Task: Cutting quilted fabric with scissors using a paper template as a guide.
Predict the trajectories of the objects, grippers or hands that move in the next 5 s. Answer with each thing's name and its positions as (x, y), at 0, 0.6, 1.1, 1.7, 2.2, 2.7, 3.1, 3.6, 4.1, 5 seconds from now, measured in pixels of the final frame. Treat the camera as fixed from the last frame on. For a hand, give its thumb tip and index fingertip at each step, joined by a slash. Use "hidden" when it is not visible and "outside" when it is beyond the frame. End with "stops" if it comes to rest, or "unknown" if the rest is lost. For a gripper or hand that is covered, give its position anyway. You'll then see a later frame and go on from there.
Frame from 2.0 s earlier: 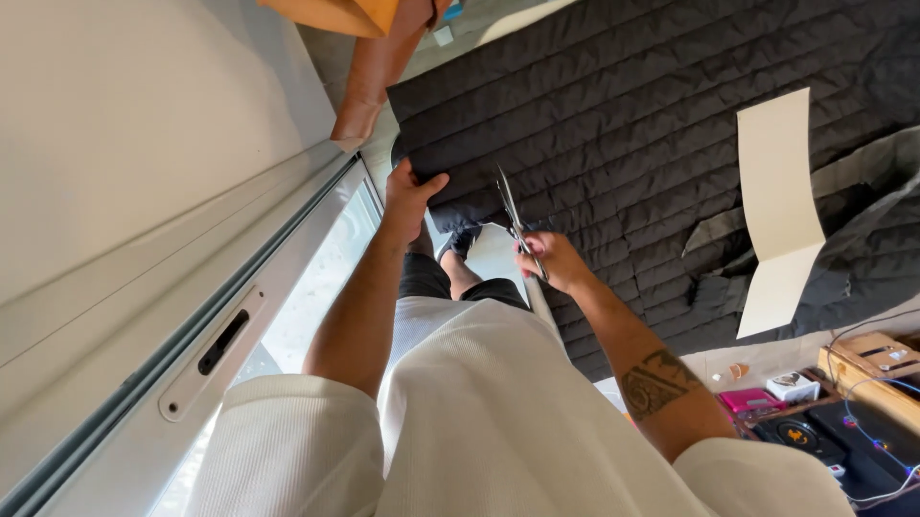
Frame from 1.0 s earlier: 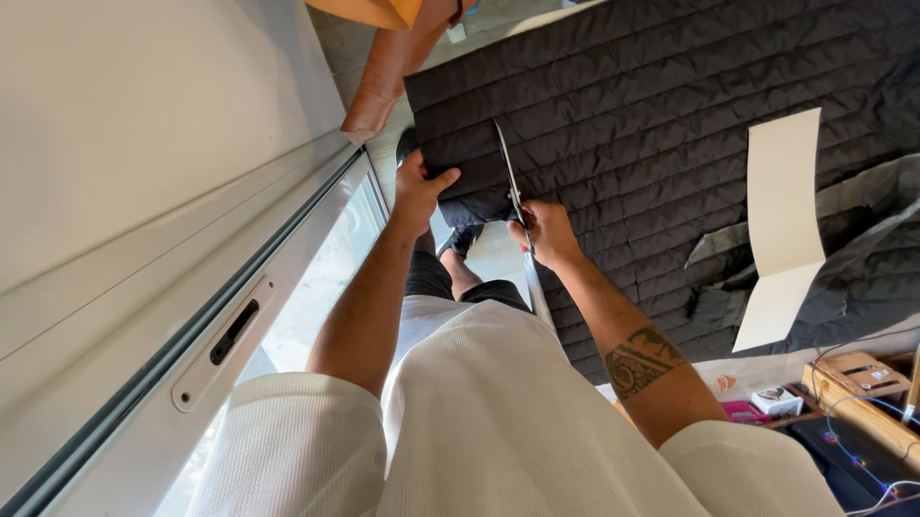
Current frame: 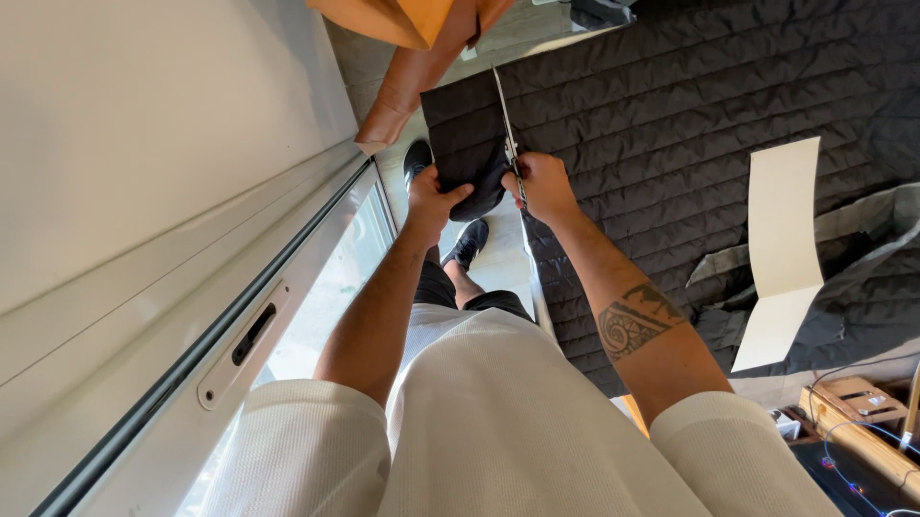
metal scissors: (512, 149) (533, 143) (634, 340) (650, 248) (633, 209) (628, 202) (627, 187) (620, 168) (617, 138) (621, 123)
small quilted fabric piece: (466, 144) (445, 190) (774, 192) (832, 179) stops
left hand: (474, 186)/(458, 166) (460, 184)/(439, 171) (799, 291)/(772, 224) (557, 197)/(505, 160) (548, 199)/(505, 151) (539, 201)/(499, 156) (534, 203)/(494, 159) (531, 205)/(492, 163) (533, 206)/(493, 164) (539, 208)/(499, 168)
right hand: (508, 182)/(518, 191) (520, 171)/(527, 181) (611, 347)/(608, 346) (642, 282)/(644, 282) (625, 244)/(632, 246) (621, 229)/(627, 234) (617, 220)/(631, 227) (616, 203)/(622, 203) (608, 177)/(619, 182) (606, 156)/(620, 162)

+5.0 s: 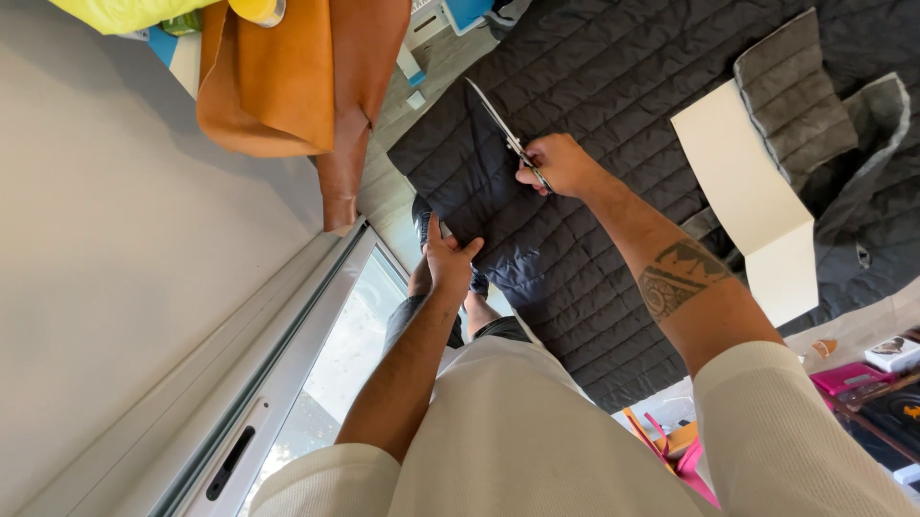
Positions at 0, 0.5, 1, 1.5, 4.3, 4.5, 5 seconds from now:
metal scissors: (515, 144) (533, 154) (505, 128) (529, 131) (752, 314) (710, 345) (686, 390)
long quilted fabric strip: (528, 256) (532, 254) (531, 259) (526, 266) hidden hidden (710, 322)
right hand: (513, 178)/(530, 178) (539, 189)/(548, 186) (511, 160)/(523, 164) (530, 167)/(542, 168) (708, 315)/(723, 305) (682, 341)/(685, 333) (657, 396)/(658, 383)

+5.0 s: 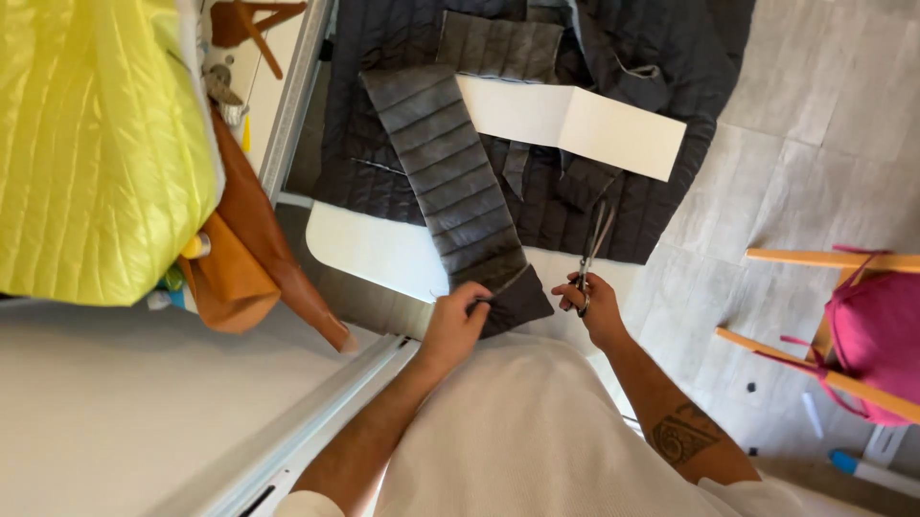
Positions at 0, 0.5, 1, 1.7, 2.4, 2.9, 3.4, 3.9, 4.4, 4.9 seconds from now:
metal scissors: (586, 263) (597, 281) (646, 288) (527, 236) (396, 142) (521, 202) (565, 255) (551, 258) (550, 265) (565, 280)
long quilted fabric strip: (460, 201) (486, 226) (485, 275) (428, 251) (414, 219) (422, 216) (430, 226) stops
left hand: (487, 304)/(492, 295) (496, 280)/(507, 268) (528, 322)/(529, 314) (374, 229)/(345, 218) (371, 235)/(368, 218) (360, 188)/(362, 199) (361, 198)/(356, 203) (370, 199)/(349, 194) (357, 189)/(338, 179) (360, 184)/(353, 183)
right hand: (561, 284)/(567, 275) (583, 326)/(584, 302) (617, 336)/(625, 308) (515, 282)/(520, 253) (400, 171)/(407, 149) (503, 230)/(519, 214) (544, 282)/(562, 268) (531, 284)/(549, 271) (535, 293)/(550, 281) (535, 291)/(556, 293)

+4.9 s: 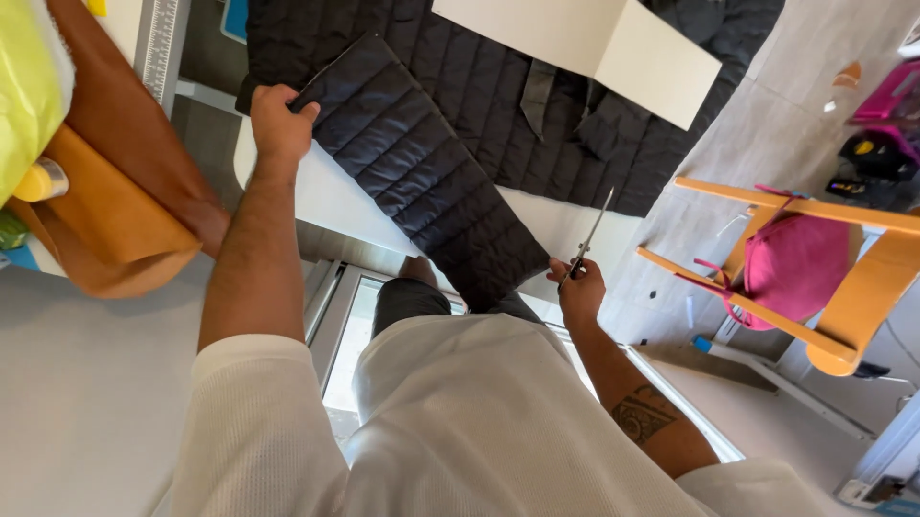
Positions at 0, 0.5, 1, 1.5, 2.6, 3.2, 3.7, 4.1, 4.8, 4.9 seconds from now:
metal scissors: (584, 248) (578, 246) (584, 247) (569, 246) (645, 234) (678, 223) (661, 219) (666, 244) (601, 182) (565, 154)
long quilted fabric strip: (424, 175) (429, 180) (431, 184) (426, 180) (479, 213) (527, 208) (542, 228) (537, 241) (522, 231) (522, 231)
left hand: (312, 103)/(300, 99) (312, 112)/(307, 99) (320, 121)/(311, 111) (405, 144)/(383, 89) (507, 291)/(475, 289) (599, 306)/(545, 302) (606, 305)/(557, 318) (594, 317)/(556, 323) (496, 280)/(461, 285) (481, 260)/(443, 264)
right hand: (552, 260)/(569, 261) (546, 266)/(567, 258) (557, 272)/(572, 260) (536, 264)/(561, 258) (623, 263)/(637, 245) (656, 243)/(666, 237) (647, 251)/(654, 232) (660, 276)/(664, 255) (595, 216)/(596, 189) (561, 194)/(563, 166)

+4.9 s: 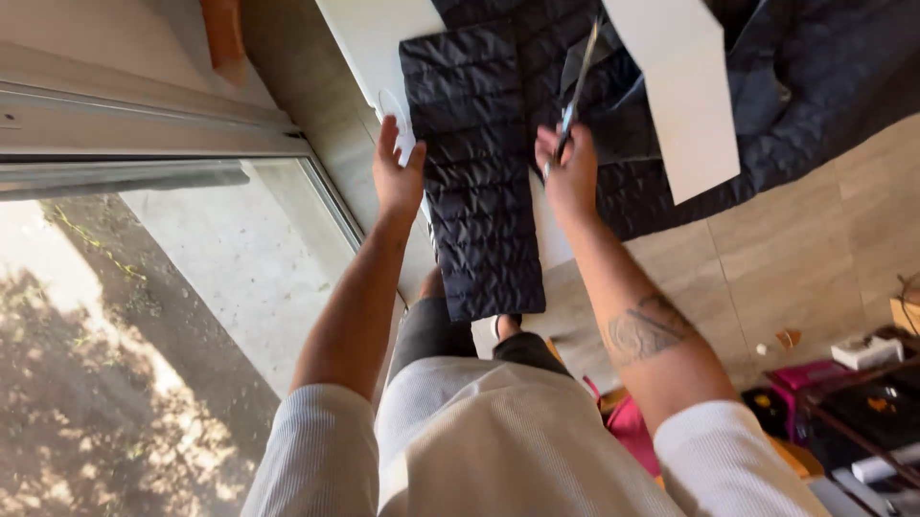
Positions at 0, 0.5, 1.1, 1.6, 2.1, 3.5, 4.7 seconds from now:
metal scissors: (568, 118) (545, 97) (583, 226) (595, 299) (583, 304) (582, 299) (578, 285)
left hand: (421, 150)/(385, 124) (434, 129)/(408, 81) (474, 114)/(460, 67) (410, 58)/(406, 53) (408, 58)/(404, 37) (506, 97)/(488, 38) (439, 94)/(431, 41)
right hand: (537, 154)/(558, 131) (524, 128)/(541, 107) (557, 248)/(575, 227) (567, 318)/(586, 298) (555, 316)/(567, 309) (547, 307)/(565, 304) (541, 297)/(562, 296)

